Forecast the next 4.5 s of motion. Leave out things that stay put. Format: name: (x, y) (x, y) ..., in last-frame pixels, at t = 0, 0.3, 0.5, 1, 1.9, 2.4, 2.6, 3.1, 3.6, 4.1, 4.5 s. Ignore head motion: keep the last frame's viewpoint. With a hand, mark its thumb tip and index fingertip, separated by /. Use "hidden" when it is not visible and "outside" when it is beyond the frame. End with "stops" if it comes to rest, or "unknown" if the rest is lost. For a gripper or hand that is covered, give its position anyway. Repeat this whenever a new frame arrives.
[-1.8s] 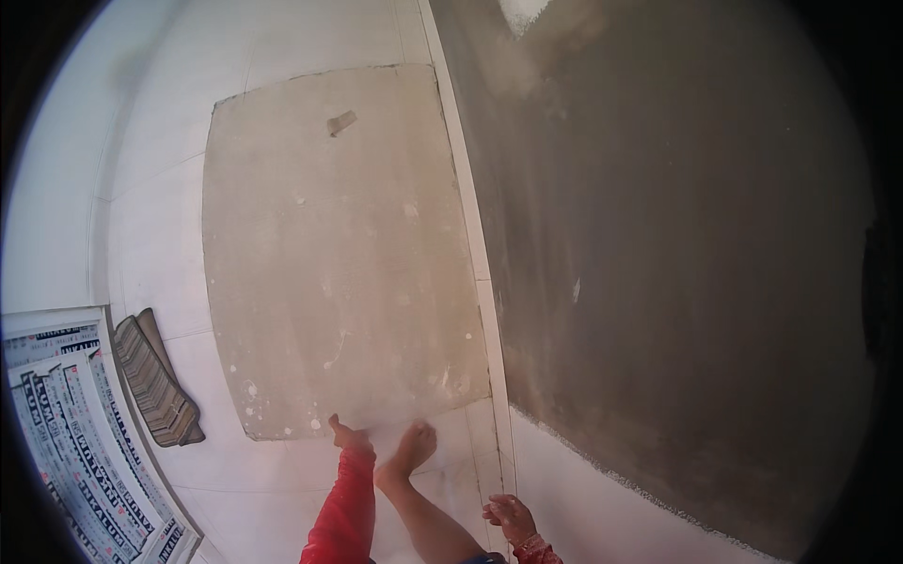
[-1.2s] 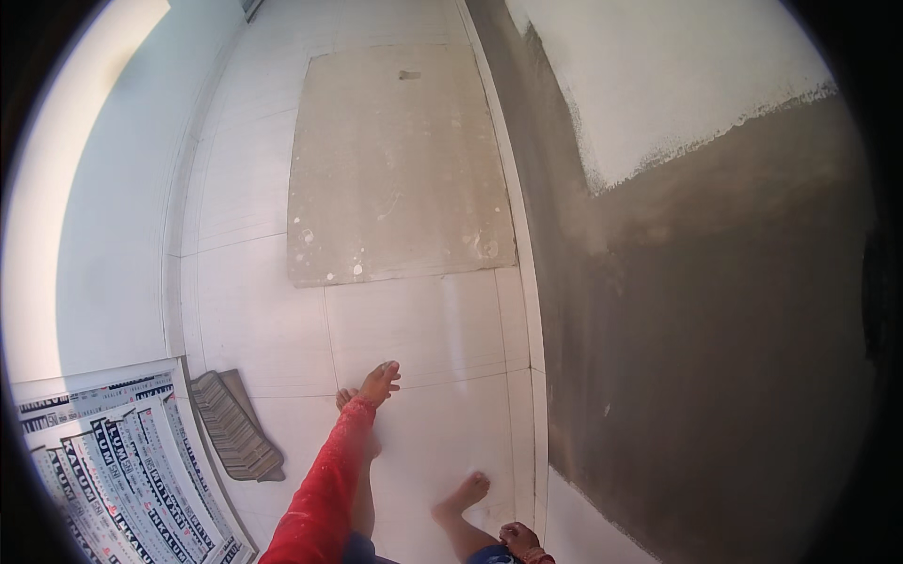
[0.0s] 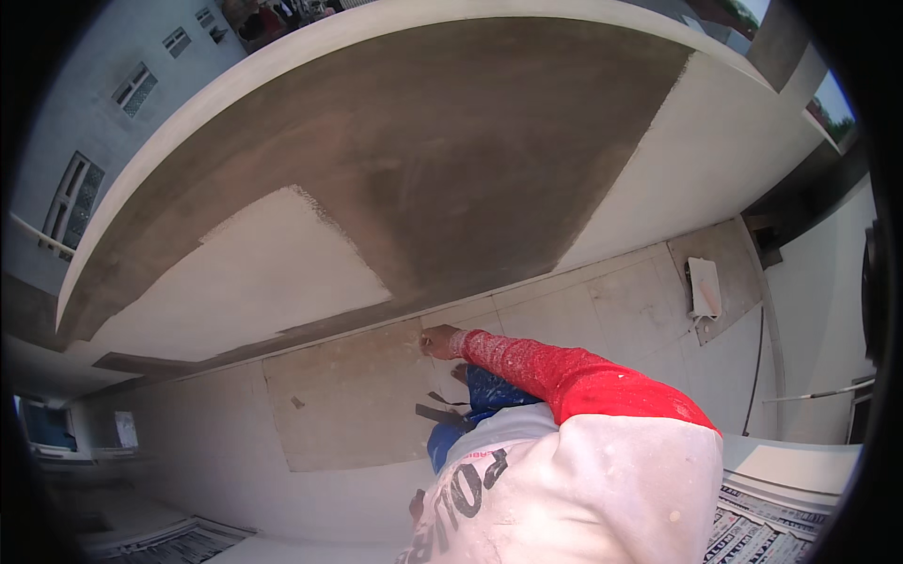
gray-brown board: (717, 276) (717, 276) (717, 276) (717, 276) (717, 276) (714, 294) (716, 296) (721, 296) (715, 291) (713, 283) (717, 278)
left hand: (425, 487)/(424, 488) (328, 448)/(328, 451) (344, 394)/(344, 392) (612, 355)/(598, 352) (650, 296)/(640, 295) (677, 286)/(670, 290) (678, 290)/(671, 292) (676, 282)/(669, 286) (672, 289)/(670, 292) (676, 297)/(675, 295) (676, 297)/(674, 296)
right hand: (423, 352)/(427, 347) (559, 390)/(565, 385) (628, 425)/(628, 430) (636, 437)/(632, 440) (683, 350)/(679, 354) (692, 344)/(692, 348) (696, 344)/(697, 347) (691, 339)/(700, 341) (687, 327)/(687, 333) stops

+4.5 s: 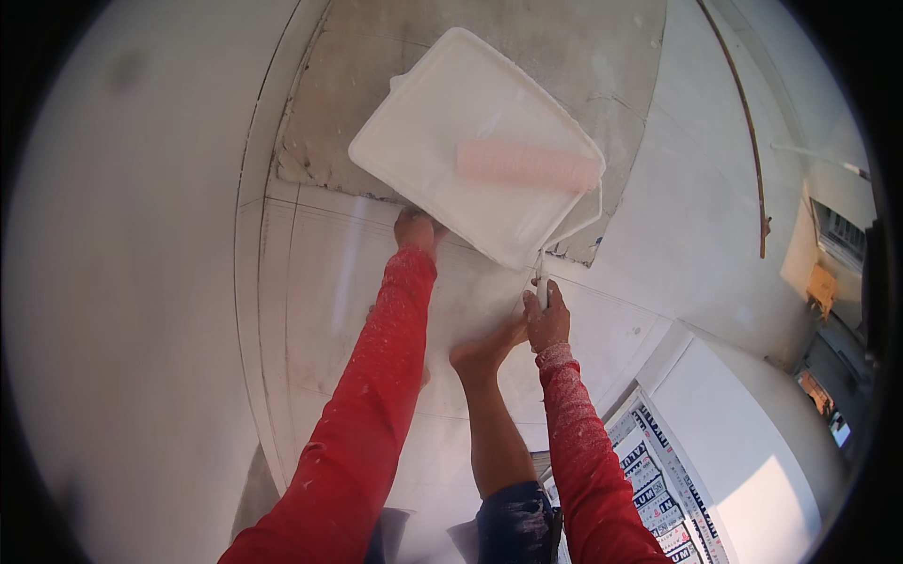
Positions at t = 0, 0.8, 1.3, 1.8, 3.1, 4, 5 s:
white paint tray: (477, 147) (407, 341) (356, 419) (344, 466) (329, 477) (327, 487) (331, 484)
pink paint roller: (526, 165) (452, 357) (377, 447) (360, 488) (339, 494) (338, 496) (353, 480)
gray-brown board: (480, 87) (386, 348) (347, 438) (320, 490) (319, 492) (309, 505) (320, 496)
left hand: (425, 212)/(422, 197) (375, 358)/(373, 341) (340, 417)/(338, 406) (331, 458)/(331, 449) (321, 466)/(322, 460) (355, 495)/(355, 488) (334, 476)/(337, 472)
right hand: (528, 293)/(535, 283) (485, 424)/(496, 409) (428, 481)/(437, 466) (408, 514)/(413, 502) (389, 523)/(392, 515) (386, 527)/(386, 519) (403, 520)/(405, 509)

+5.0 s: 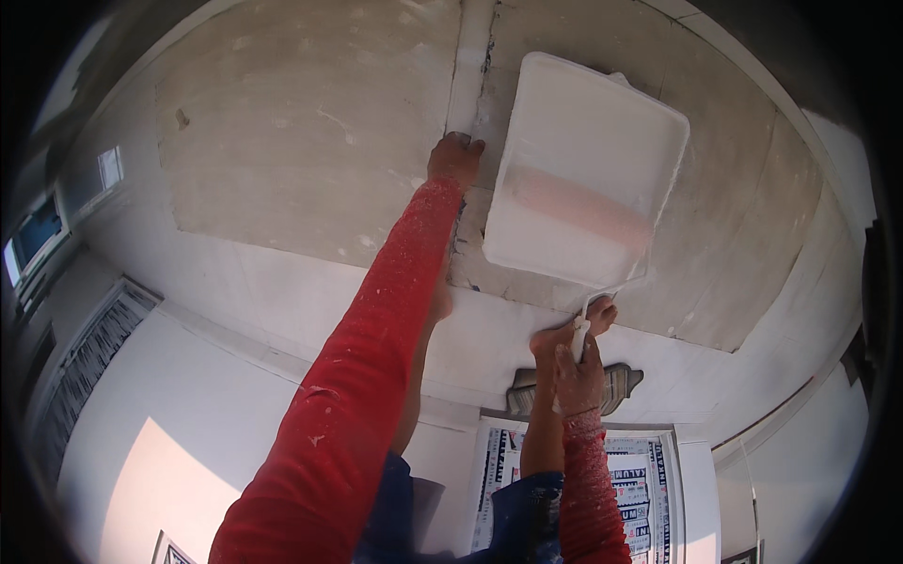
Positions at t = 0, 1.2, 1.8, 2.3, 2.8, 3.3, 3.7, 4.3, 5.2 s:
white paint tray: (587, 169) (552, 168) stops
pink paint roller: (580, 209) (551, 197) (575, 120) (554, 198) (543, 211) (547, 195) (575, 128) (564, 144) (564, 130)
gray-brown board: (656, 176) (638, 164) stops
left hand: (477, 141)/(465, 142) (441, 189)/(433, 184) (372, 469)/(349, 435) (385, 459)/(359, 422) (388, 452)/(364, 417) (387, 453)/(362, 420) (385, 448)/(363, 415) (386, 446)/(364, 415) (386, 455)/(364, 424)
right hand: (563, 348)/(570, 335) (530, 338)/(548, 322) (557, 259)/(574, 247) (550, 317)/(576, 301) (537, 350)/(558, 333) (548, 335)/(571, 312) (561, 292)/(569, 282) (561, 310)/(578, 293) (549, 317)/(553, 311)

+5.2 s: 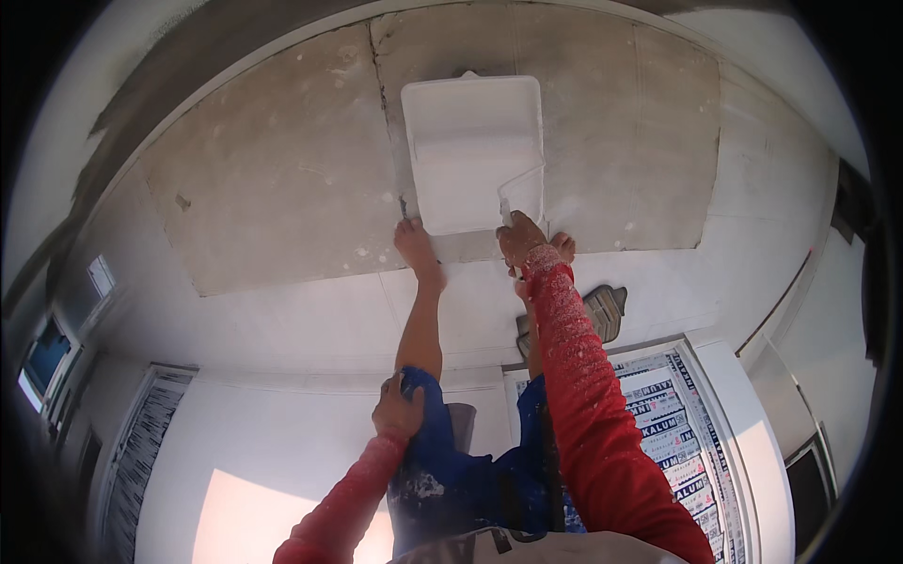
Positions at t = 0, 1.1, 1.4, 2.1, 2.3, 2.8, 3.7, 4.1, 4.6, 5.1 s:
pink paint roller: (476, 120) (494, 150) (583, 97) (654, 21) (663, 15) hidden hidden hidden (607, 135) (492, 179)
left hand: (420, 391)/(398, 373) (410, 362)/(399, 347) (388, 333)/(382, 332) (452, 398)/(450, 404) (456, 406)/(454, 411) (462, 407)/(454, 394) (480, 362)/(468, 359) (492, 363)/(486, 361) (483, 393)/(437, 375) (456, 406)/(426, 382)
right hand: (503, 243)/(509, 242) (521, 271)/(537, 248) (605, 247)/(615, 222) (673, 96)/(668, 91) (685, 102)/(678, 94) (792, 154)/(785, 131) unknown

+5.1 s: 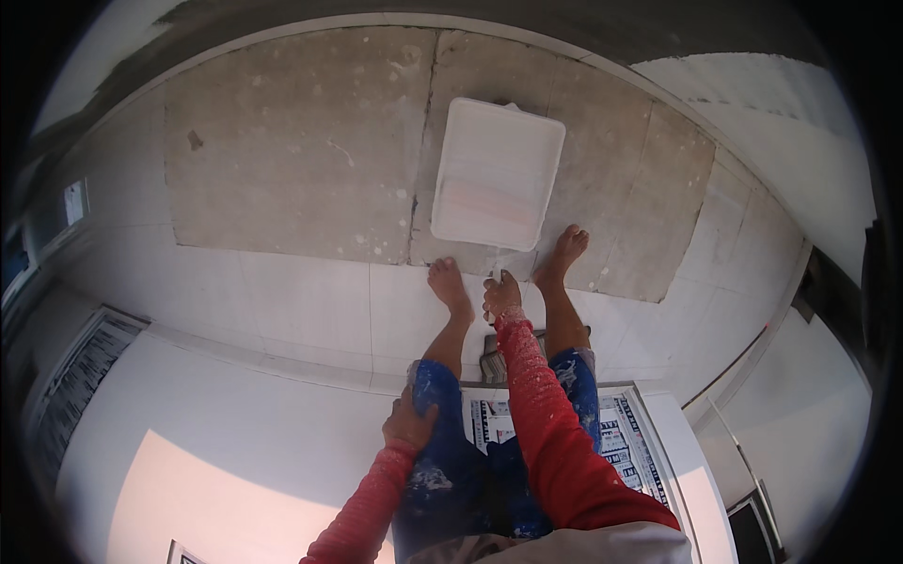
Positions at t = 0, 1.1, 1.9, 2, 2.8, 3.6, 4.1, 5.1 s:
pink paint roller: (490, 206) (491, 166) (481, 222) (481, 213) (587, 60) (731, 19) hidden (513, 203)
left hand: (436, 408)/(406, 384) (442, 405)/(411, 388) (450, 403)/(417, 386) (451, 404)/(418, 388) (464, 399)/(429, 389) (401, 398)/(395, 394) (383, 374)/(380, 360) (416, 399)/(373, 377)
right hand: (486, 281)/(484, 277) (498, 252)/(499, 250) (489, 285)/(494, 280) (483, 280)/(488, 276) (586, 137)/(586, 132) (721, 186)/(717, 160) unknown

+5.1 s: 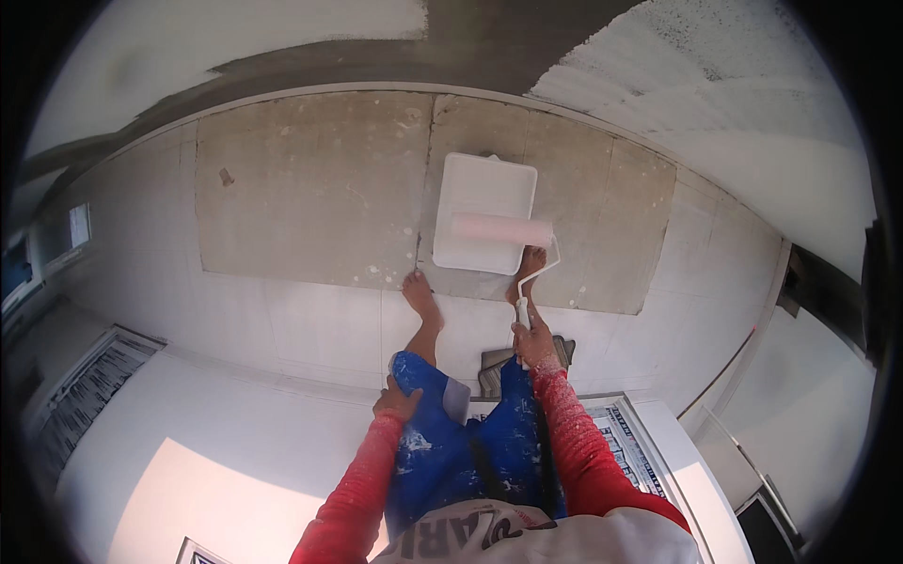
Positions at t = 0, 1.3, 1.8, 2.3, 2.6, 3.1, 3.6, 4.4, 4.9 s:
pink paint roller: (502, 230) (482, 245) (498, 182) (503, 97) (505, 75) outside hidden (486, 244) (490, 202)
left hand: (422, 392)/(385, 374) (410, 404)/(382, 391) (415, 401)/(387, 390) (413, 389)/(384, 385) (413, 390)/(388, 385) (367, 385)/(367, 382) (361, 375)/(354, 371) (416, 411)/(384, 399) (414, 407)/(384, 396)
right hand: (514, 327)/(520, 312) (488, 305)/(488, 298) (502, 266)/(509, 254) (504, 158)/(504, 154) (506, 167)/(513, 155) (590, 146)/(609, 119) unknown

